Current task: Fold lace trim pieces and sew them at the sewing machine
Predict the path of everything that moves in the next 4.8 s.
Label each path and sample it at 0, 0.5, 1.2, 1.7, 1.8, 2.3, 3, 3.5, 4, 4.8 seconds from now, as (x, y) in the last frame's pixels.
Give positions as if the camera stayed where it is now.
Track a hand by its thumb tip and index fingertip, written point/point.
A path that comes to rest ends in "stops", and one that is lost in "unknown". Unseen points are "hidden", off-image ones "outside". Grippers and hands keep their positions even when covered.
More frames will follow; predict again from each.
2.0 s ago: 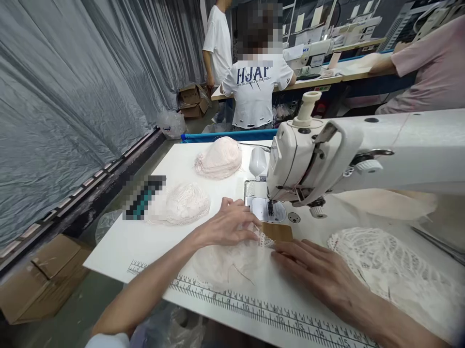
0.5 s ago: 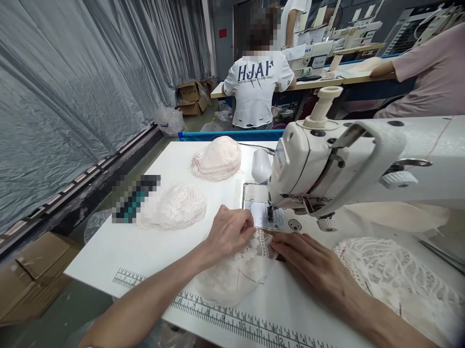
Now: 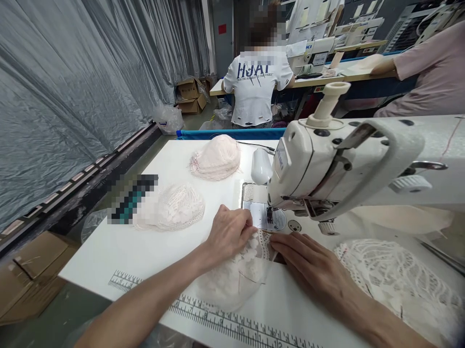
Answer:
pale pink lace piece: (236, 272) (237, 272) (237, 262) (249, 244) (258, 247) (241, 197) (241, 204) (241, 203) (239, 198) (232, 203)
left hand: (260, 224)/(249, 229) (254, 223)/(248, 228) (262, 222)/(257, 226) (249, 205)/(257, 207) (256, 222)/(262, 227) (249, 213)/(257, 220) (263, 235)/(268, 237) (268, 237)/(274, 235) (262, 232)/(268, 233) (211, 214)/(218, 220)
right hand: (285, 253)/(270, 245) (284, 248)/(269, 241) (293, 249)/(269, 243) (282, 262)/(272, 243) (282, 263)/(272, 244) (274, 257)/(269, 230) (281, 257)/(272, 236) (286, 257)/(274, 242) (283, 254)/(272, 239) (268, 269)/(257, 259)

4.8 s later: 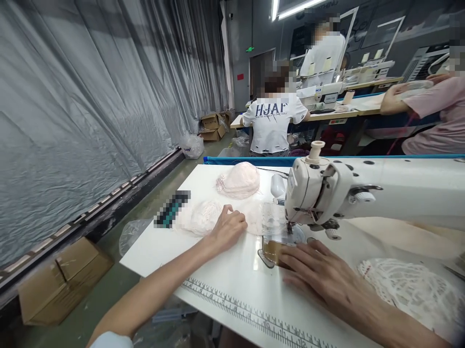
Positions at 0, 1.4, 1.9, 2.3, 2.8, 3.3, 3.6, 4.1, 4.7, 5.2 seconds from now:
pale pink lace piece: (256, 217) (206, 218) stops
pale pink lace piece: (408, 293) outside outside outside outside outside outside outside (321, 303) (319, 310)
left hand: (237, 225)/(243, 232) outside outside outside outside outside outside outside (299, 298)/(300, 298) (289, 298)/(298, 301)
right hand: (288, 267)/(279, 262) outside outside outside outside outside outside outside outside/(341, 344) (304, 263)/(305, 269)

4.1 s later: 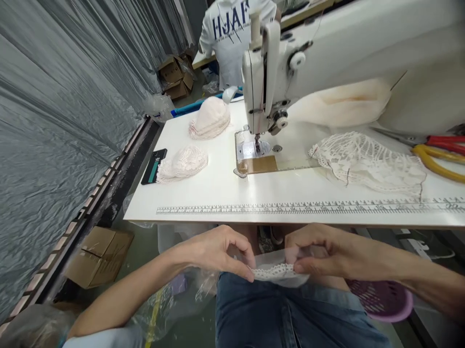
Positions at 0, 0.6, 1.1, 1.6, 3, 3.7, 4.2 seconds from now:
pale pink lace piece: (277, 270) (284, 181) (281, 184) (273, 183) (271, 172) (274, 151) (272, 147)
left hand: (259, 282)/(257, 276) (267, 187)/(267, 187) (258, 188)/(265, 188) (256, 186)/(266, 186) (256, 183)/(267, 183) (254, 158)/(263, 151) (251, 152)/(263, 150)
right hand: (291, 265)/(295, 272) (290, 193)/(290, 195) (268, 162)/(269, 166) (272, 167)/(267, 176) (270, 164)/(266, 170) unknown

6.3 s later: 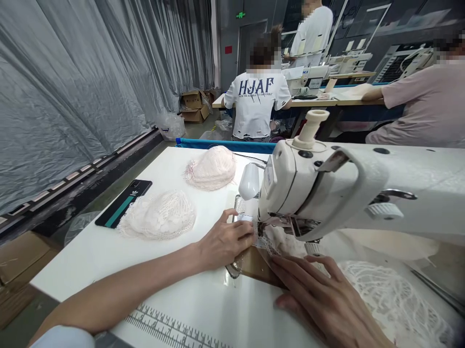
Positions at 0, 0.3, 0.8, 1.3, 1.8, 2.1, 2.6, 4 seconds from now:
pale pink lace piece: (284, 245) (291, 241) (265, 334) hidden outside outside outside outside
left hand: (245, 236)/(258, 238) (236, 231)/(254, 224) (236, 345)/(255, 279) unknown
right hand: (278, 291)/(270, 267) (274, 273)/(272, 247) outside unknown

